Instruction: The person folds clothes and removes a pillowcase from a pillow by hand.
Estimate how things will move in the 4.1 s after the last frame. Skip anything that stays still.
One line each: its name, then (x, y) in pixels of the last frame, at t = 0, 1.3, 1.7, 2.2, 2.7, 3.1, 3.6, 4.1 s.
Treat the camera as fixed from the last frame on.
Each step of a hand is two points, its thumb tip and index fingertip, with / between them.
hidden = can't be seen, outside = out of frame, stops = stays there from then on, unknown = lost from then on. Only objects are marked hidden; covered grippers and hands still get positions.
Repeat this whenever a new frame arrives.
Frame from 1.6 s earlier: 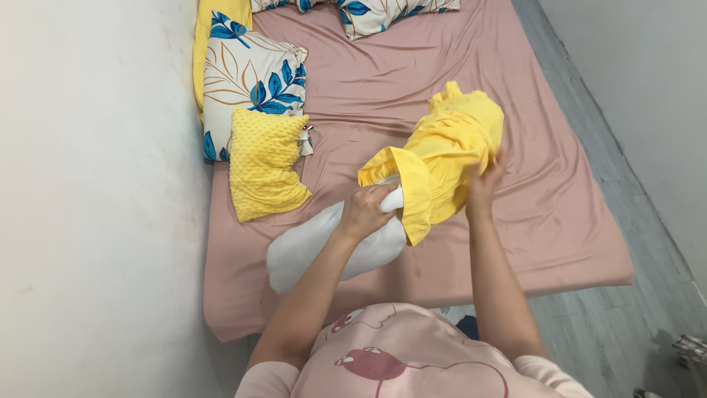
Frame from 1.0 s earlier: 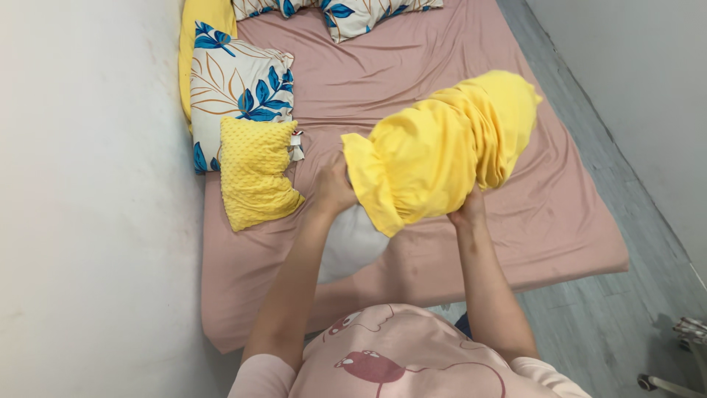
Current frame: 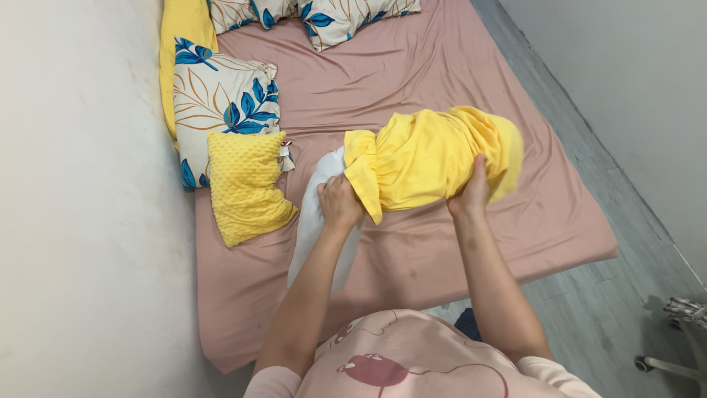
yellow ruffled pillowcase: (436, 158) (440, 157) (422, 167) (449, 153) (456, 145) (427, 183) (443, 214) (457, 201)
long white bolster pillow: (331, 182) (352, 200) (349, 195) (373, 210) (370, 241) (332, 224) (349, 212) (350, 217)
left hand: (368, 189)/(355, 178) (348, 221)/(351, 221) (364, 224)/(366, 222) (382, 212)/(355, 168) (389, 229)/(373, 195) (372, 221)/(384, 206) (365, 218)/(371, 210) (360, 232)/(353, 213)
right hand: (481, 155)/(467, 143) (486, 158)/(491, 161) (429, 174)/(420, 171) (446, 189)/(440, 169) (446, 191)/(436, 171) (421, 185)/(452, 167) (456, 186)/(462, 202) (473, 172)/(473, 179)

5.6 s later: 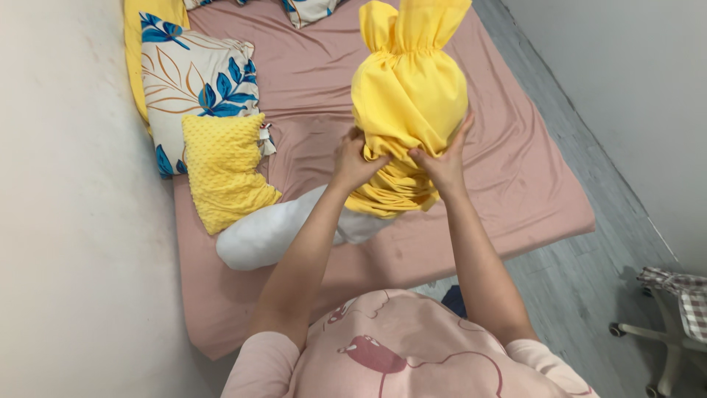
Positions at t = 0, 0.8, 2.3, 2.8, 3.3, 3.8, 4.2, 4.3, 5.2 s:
yellow ruffled pillowcase: (407, 116) (401, 140) (427, 161) (411, 183) (421, 169) (425, 163) (423, 168) (425, 168) (422, 152)
left hand: (385, 164)/(374, 140) (408, 135)/(399, 120) (397, 157)/(391, 157) (407, 152)/(407, 146) (371, 172)/(371, 158) (388, 141)/(394, 140) (401, 137)/(408, 128) (400, 135)/(408, 127) (399, 169)/(399, 165)
right hand: (411, 149)/(471, 112) (396, 167)/(427, 135) (465, 148)/(473, 136) (415, 162)/(447, 135) (467, 148)/(472, 135) (462, 138)/(471, 133) (452, 155)/(457, 146) (450, 152)/(459, 145) (459, 125)/(459, 126)

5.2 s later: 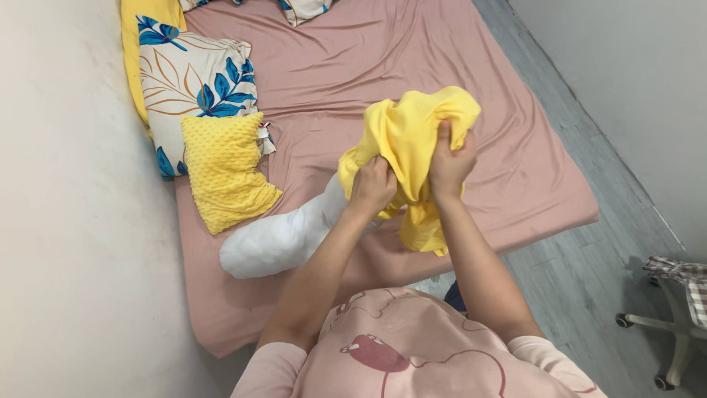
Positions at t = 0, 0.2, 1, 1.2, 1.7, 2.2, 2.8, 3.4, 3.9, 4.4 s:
yellow ruffled pillowcase: (411, 149) (398, 153) (413, 157) (412, 164) (378, 188) (380, 166) (391, 166) (390, 175) (390, 173) (383, 180)
long white bolster pillow: (315, 223) (314, 225) (322, 231) (319, 239) (299, 264) (296, 247) (292, 241) (296, 232) (299, 237) (290, 238)
left hand: (389, 167)/(389, 164) (388, 165)/(388, 161) (405, 199)/(390, 185) (402, 178)/(392, 180) (369, 144)/(362, 162) (338, 148)/(334, 149) (349, 141)/(340, 151) (385, 150)/(379, 156) (350, 147)/(353, 151) (358, 131)/(357, 127)
right hand: (446, 121)/(446, 122) (416, 133)/(427, 133) (449, 114)/(448, 106) (432, 125)/(430, 120) (391, 145)/(383, 149) (408, 146)/(404, 135) (445, 125)/(460, 112) (370, 171)/(395, 126) (410, 156)/(412, 148) (402, 157)/(400, 165)

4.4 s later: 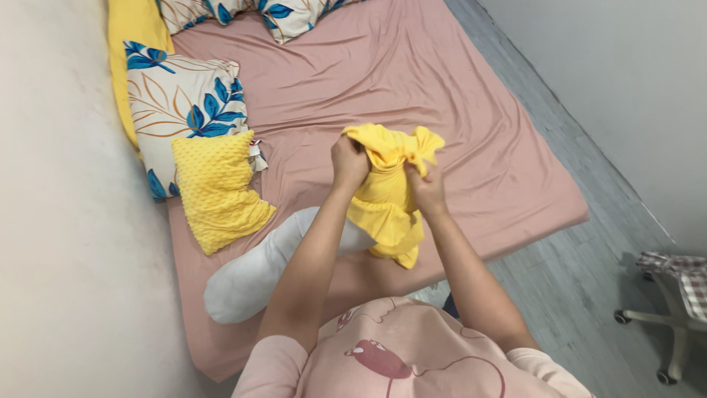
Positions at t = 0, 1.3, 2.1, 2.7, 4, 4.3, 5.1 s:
yellow ruffled pillowcase: (390, 186) (399, 198) (420, 174) (429, 166) (474, 178) (456, 187) (453, 205)
long white bolster pillow: (296, 241) (303, 225) (315, 229) (323, 232) (340, 217) (336, 226) (290, 222)
left hand: (367, 137)/(365, 132) (395, 153)/(399, 148) (395, 195)/(374, 178) (395, 193)/(365, 195) (347, 168)/(333, 183) (345, 171)/(342, 172) (408, 212)/(396, 200)
right hand: (410, 163)/(407, 171) (387, 188)/(390, 197) (450, 148)/(425, 137) (472, 146)/(447, 128) (554, 155)/(532, 142) (532, 155)/(510, 140) (528, 189)/(503, 175)

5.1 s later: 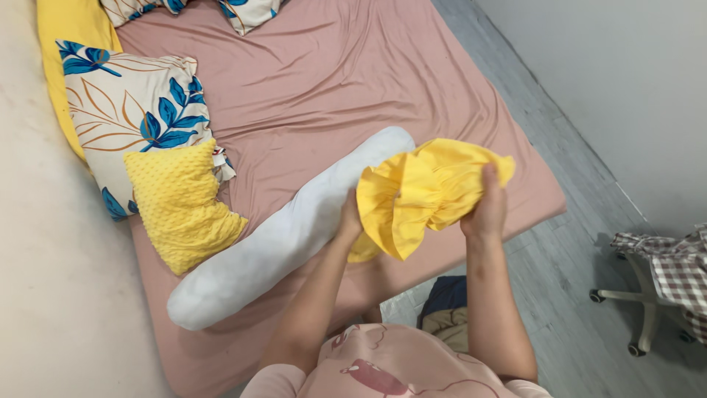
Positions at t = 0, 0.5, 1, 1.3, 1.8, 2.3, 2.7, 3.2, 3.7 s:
yellow ruffled pillowcase: (425, 190) (443, 216) (548, 319) outside outside (459, 344) stops
left hand: (384, 200)/(371, 189) (408, 187)/(414, 177) (576, 275)/(591, 263) outside outside (567, 353)/(593, 347) (375, 255)/(384, 242) (229, 236)/(230, 220) (189, 226)/(185, 213)
right hand: (496, 168)/(473, 156) (448, 227)/(459, 214) (589, 375)/(623, 371) outside outside (576, 393)/(592, 376) (416, 283)/(413, 263) (273, 239)/(265, 226) (230, 206)/(221, 196)

